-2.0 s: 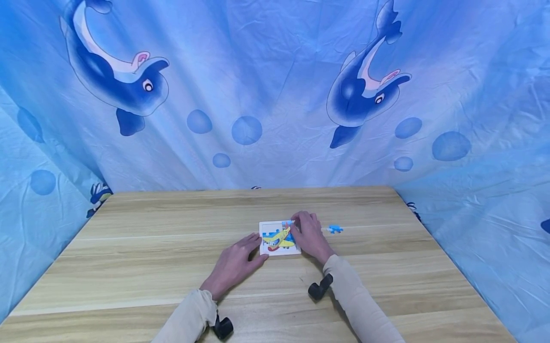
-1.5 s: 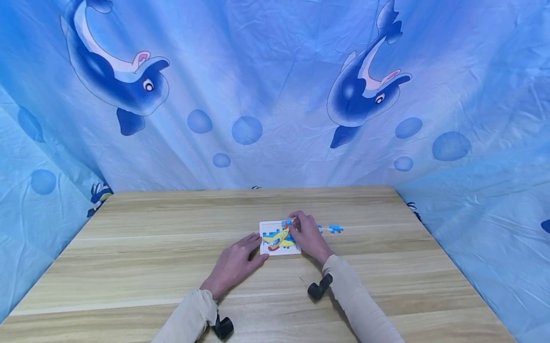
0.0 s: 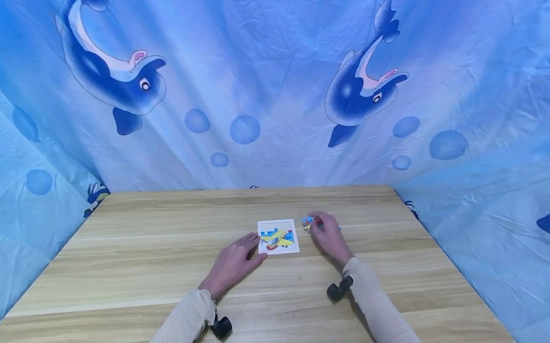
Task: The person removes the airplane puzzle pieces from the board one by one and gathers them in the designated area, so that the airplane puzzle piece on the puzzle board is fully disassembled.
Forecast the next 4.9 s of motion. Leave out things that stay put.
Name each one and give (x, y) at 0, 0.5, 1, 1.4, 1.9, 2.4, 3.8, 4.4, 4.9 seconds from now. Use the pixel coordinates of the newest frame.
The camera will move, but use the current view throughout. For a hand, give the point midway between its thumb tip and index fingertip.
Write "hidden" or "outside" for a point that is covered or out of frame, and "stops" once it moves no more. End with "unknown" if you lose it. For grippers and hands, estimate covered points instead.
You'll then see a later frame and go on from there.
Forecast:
blue puzzle piece with red and yellow airplane tail: (308, 223) (316, 224) (327, 225) (339, 226) (347, 227) stops
right hand: (304, 221) (314, 222) (324, 224) (336, 224) (344, 225) (349, 227) stops

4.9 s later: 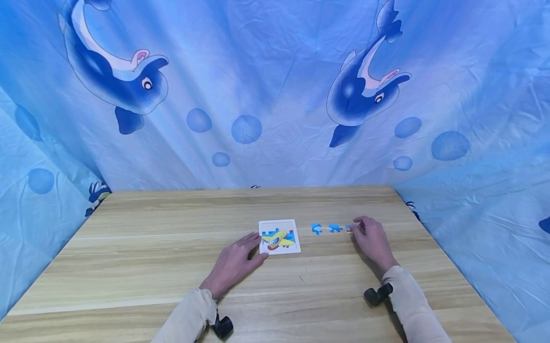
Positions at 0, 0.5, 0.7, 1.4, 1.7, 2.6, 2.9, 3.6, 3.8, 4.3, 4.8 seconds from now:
right hand: (350, 225) (337, 223) (329, 224) (305, 225) (297, 226) (276, 232) (271, 234) (267, 235) stops

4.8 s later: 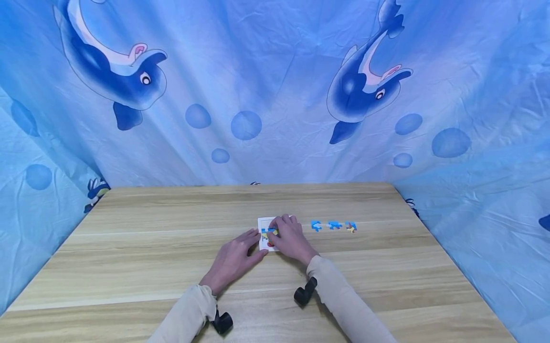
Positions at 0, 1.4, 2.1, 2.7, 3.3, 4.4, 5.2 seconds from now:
blue and yellow edge puzzle piece: (267, 232) (267, 231) (269, 231) (277, 232) (291, 233) (311, 237) (319, 240)
right hand: (264, 233) (264, 232) (266, 230) (275, 231) (289, 232) (310, 236) (317, 240)

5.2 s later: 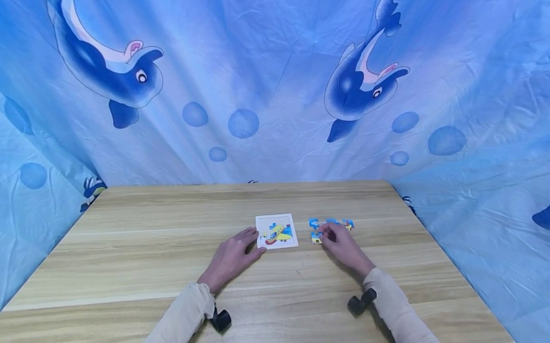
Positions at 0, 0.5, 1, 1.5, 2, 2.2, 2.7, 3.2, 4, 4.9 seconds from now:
right hand: (315, 238) (315, 238) (316, 238) (316, 239) (316, 240) (317, 239) (316, 239) (316, 236) (288, 231) (272, 229)

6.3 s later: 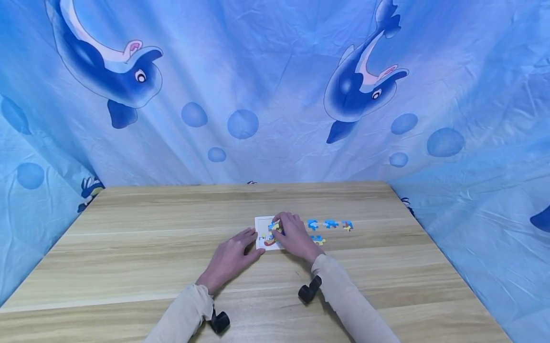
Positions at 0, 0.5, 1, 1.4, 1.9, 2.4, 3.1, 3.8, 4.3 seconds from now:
yellow and blue airplane body puzzle piece: (274, 227) (274, 227) (275, 227) (282, 226) (293, 227) (303, 229) (318, 230) (328, 231) (333, 235)
right hand: (268, 228) (268, 227) (269, 226) (277, 227) (288, 227) (298, 228) (312, 230) (324, 231) (329, 233)

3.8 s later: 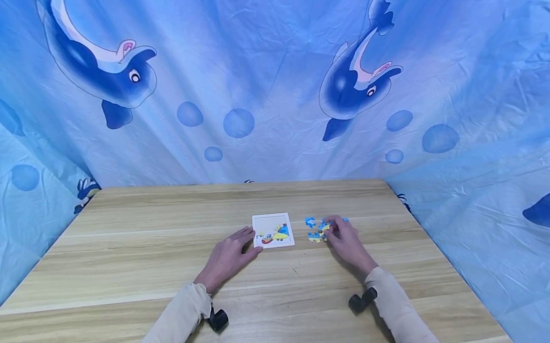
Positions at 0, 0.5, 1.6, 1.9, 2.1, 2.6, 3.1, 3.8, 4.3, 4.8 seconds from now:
yellow and blue airplane body puzzle piece: (325, 229) (330, 232) (333, 234) stops
right hand: (321, 229) (326, 230) (329, 235) (330, 235) (330, 237) (329, 236) (328, 236) (318, 231) (301, 230) (291, 229)

